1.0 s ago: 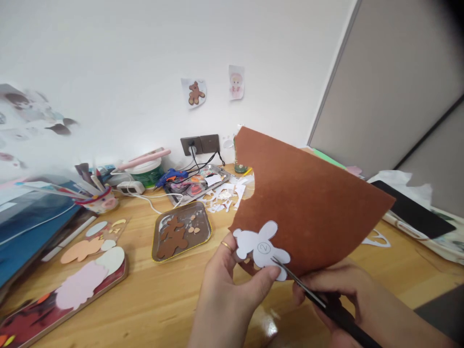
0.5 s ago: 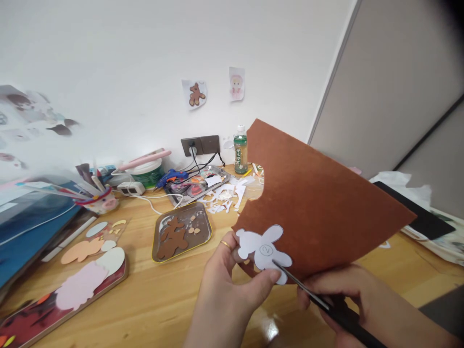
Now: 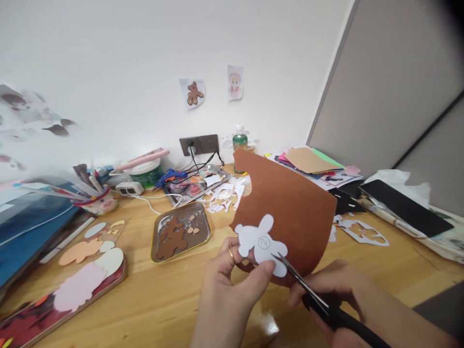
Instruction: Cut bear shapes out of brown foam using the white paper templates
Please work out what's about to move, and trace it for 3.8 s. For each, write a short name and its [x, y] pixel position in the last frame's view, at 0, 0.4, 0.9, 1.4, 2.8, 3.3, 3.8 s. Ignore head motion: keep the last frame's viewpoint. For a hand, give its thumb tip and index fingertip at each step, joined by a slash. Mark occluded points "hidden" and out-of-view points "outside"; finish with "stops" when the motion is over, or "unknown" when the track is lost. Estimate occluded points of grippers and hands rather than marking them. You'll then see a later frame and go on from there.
white paper bear template: [262, 244] [262, 250] [264, 254] [267, 256] [266, 256] [269, 258] [270, 259]
large brown foam sheet: [289, 211] [293, 223] [299, 221] [293, 221] [284, 223] stops
left hand: [270, 261]/[269, 267] [270, 267]/[272, 268] [273, 270]/[277, 270] [276, 273]/[279, 280] [276, 274]/[278, 284] [278, 276]/[279, 288] [278, 277]/[277, 286]

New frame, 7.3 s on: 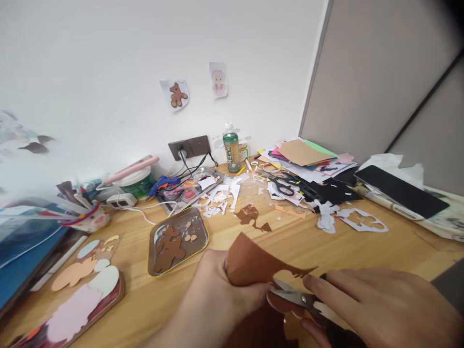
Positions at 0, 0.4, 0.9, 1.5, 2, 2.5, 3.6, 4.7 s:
black-handled scissors: [310, 304] [311, 310] [327, 278] [304, 284] [307, 290] hidden [335, 282] [333, 257]
white paper bear template: [286, 293] [281, 283] [277, 271] [277, 274] [282, 277] [282, 282] [280, 271] [252, 215]
large brown foam sheet: [255, 280] [253, 291] [253, 294] [250, 298] [258, 301] [260, 304] [265, 299] [266, 191]
left hand: [281, 286]/[287, 288] [286, 297]/[283, 290] [272, 267]/[268, 248] [273, 272]/[271, 251] [278, 279]/[277, 255] [276, 279]/[276, 262] [272, 263]/[269, 245] [262, 218]/[260, 213]
right hand: [315, 308]/[312, 300] [316, 312]/[311, 289] [316, 300]/[316, 284] [307, 286]/[307, 277] [310, 310]/[309, 295] unknown

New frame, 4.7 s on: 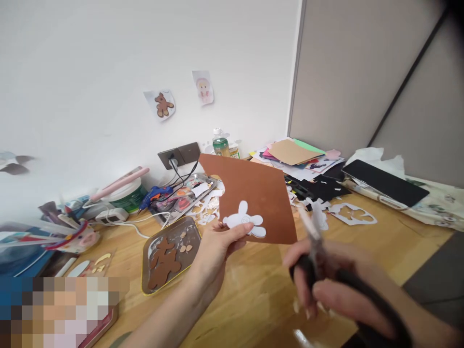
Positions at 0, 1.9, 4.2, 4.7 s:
black-handled scissors: [320, 259] [331, 289] [310, 293] [305, 275]
white paper bear template: [244, 221] [258, 243] [245, 233] [252, 237]
large brown foam sheet: [255, 195] [294, 205] [257, 194] [264, 195]
left hand: [253, 224]/[251, 218] [272, 247]/[271, 243] [251, 233]/[252, 230] [260, 236]/[264, 238]
right hand: [314, 296]/[289, 268] [330, 330]/[318, 295] [307, 331]/[280, 309] [292, 303]/[287, 279]

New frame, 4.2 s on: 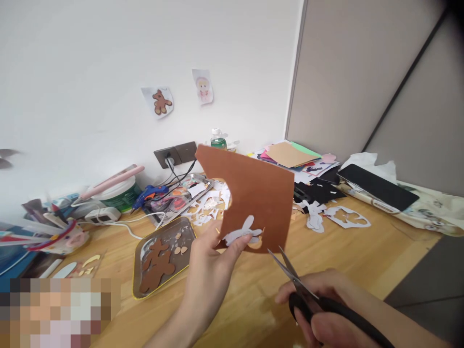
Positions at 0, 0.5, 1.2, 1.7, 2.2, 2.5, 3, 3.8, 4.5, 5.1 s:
black-handled scissors: [308, 297] [303, 278] [302, 274] [300, 274] [309, 271] [309, 271] [290, 257] [269, 226] [261, 206] [248, 209]
white paper bear template: [244, 235] [250, 239] [253, 252] [263, 270] [257, 260] [254, 260] [249, 251] [236, 225] [216, 210] [223, 228]
large brown foam sheet: [255, 195] [262, 196] [275, 205] [277, 208] [303, 224] [302, 231] [281, 238] [259, 254] stops
small brown foam piece: hidden hidden hidden hidden hidden hidden hidden [242, 215] [220, 201] [223, 217]
left hand: [249, 235]/[250, 231] [259, 238]/[263, 240] [263, 250]/[270, 259] [271, 267]/[281, 272] [267, 257]/[275, 266] [261, 260]/[267, 271] [257, 256]/[271, 255] [240, 228]/[244, 225] [226, 208]/[223, 207] [232, 218]/[228, 214]
right hand: [306, 336]/[277, 313] [290, 307]/[285, 282] [289, 310]/[285, 287] [290, 311]/[291, 290] [299, 309]/[292, 285] [297, 309]/[297, 288] [284, 285]/[280, 273] [254, 229]/[260, 237] [247, 218]/[248, 206] [233, 219]/[232, 208]

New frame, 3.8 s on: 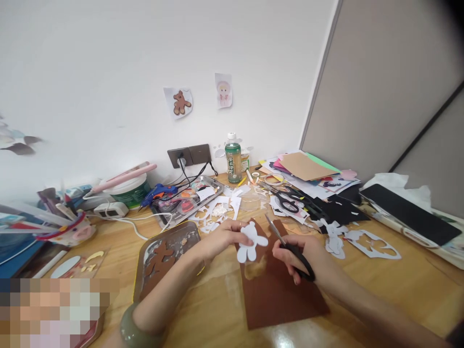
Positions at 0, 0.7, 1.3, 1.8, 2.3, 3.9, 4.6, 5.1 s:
black-handled scissors: [286, 246] [277, 223] [265, 225] [270, 220] [261, 233] hidden [263, 243] [264, 244]
white paper bear template: [249, 241] [228, 221] [236, 243] [241, 245] [232, 223] [230, 215] stops
small brown foam piece: [257, 230] [233, 211] [236, 231] [236, 238] [240, 215] [238, 207] stops
left hand: [254, 245]/[259, 242] [239, 221]/[236, 219] [247, 233]/[242, 228] [248, 233]/[244, 233] [239, 222]/[237, 219] [235, 220]/[235, 213] [232, 217]/[233, 214] [230, 218]/[230, 219]
right hand: [269, 248]/[274, 257] [262, 233]/[262, 220] [248, 235]/[246, 222] [251, 229]/[250, 216] [244, 244]/[245, 239] unknown

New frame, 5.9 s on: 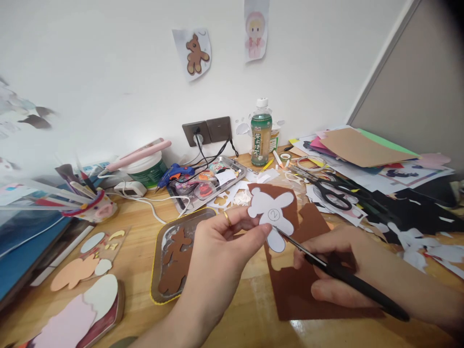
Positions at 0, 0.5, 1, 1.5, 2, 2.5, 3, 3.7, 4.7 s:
white paper bear template: [273, 215] [274, 215] [274, 216] [274, 216] [274, 217] [274, 217] [273, 217] [274, 217] [275, 225]
small brown foam piece: [284, 205] [286, 208] [286, 208] [286, 208] [286, 209] [287, 209] [286, 208] [287, 208] [288, 215]
left hand: [274, 222]/[274, 222] [275, 222]/[262, 202] [275, 220]/[263, 201] [275, 224]/[259, 201] [275, 224]/[257, 204] [276, 222]/[259, 204] [278, 224]/[267, 205] [279, 224]/[267, 204] [288, 233]/[287, 228]
right hand: [310, 301]/[310, 284] [316, 311]/[300, 285] [303, 295]/[309, 284] [309, 306]/[299, 285] [299, 292]/[301, 280] [305, 301]/[297, 283] [301, 296]/[296, 281] [298, 290]/[309, 284] unknown

